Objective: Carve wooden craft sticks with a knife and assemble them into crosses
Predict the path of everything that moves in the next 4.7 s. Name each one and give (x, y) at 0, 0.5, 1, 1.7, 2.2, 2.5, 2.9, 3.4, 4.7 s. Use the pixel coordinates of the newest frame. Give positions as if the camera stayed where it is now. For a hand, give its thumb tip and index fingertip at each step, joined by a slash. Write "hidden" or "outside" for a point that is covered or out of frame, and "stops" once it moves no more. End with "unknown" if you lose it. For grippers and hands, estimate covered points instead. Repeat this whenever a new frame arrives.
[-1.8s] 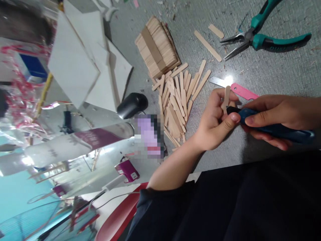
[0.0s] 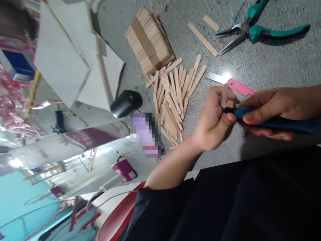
blue utility knife: (271, 121) (269, 126) (269, 126) (269, 116) (265, 117) (265, 116) (268, 116) (271, 111) (255, 50)
wooden craft stick: (224, 97) (224, 102) (223, 102) (227, 84) (229, 85) (229, 85) (231, 83) (233, 82) (213, 67)
left hand: (237, 122)/(234, 99) (234, 127)/(232, 106) (236, 124)/(232, 104) (229, 106)/(232, 101) (230, 98)/(231, 105) (229, 96)/(231, 102) (229, 94)/(232, 101) (227, 95)/(231, 102) (221, 72)/(214, 72)
right hand: (233, 129)/(258, 129) (235, 141)/(244, 133) (231, 138)/(243, 133) (230, 125)/(253, 123) (227, 127)/(252, 124) (228, 123)/(252, 124) (232, 120)/(246, 116) (236, 116)/(245, 113) (246, 61)/(248, 46)

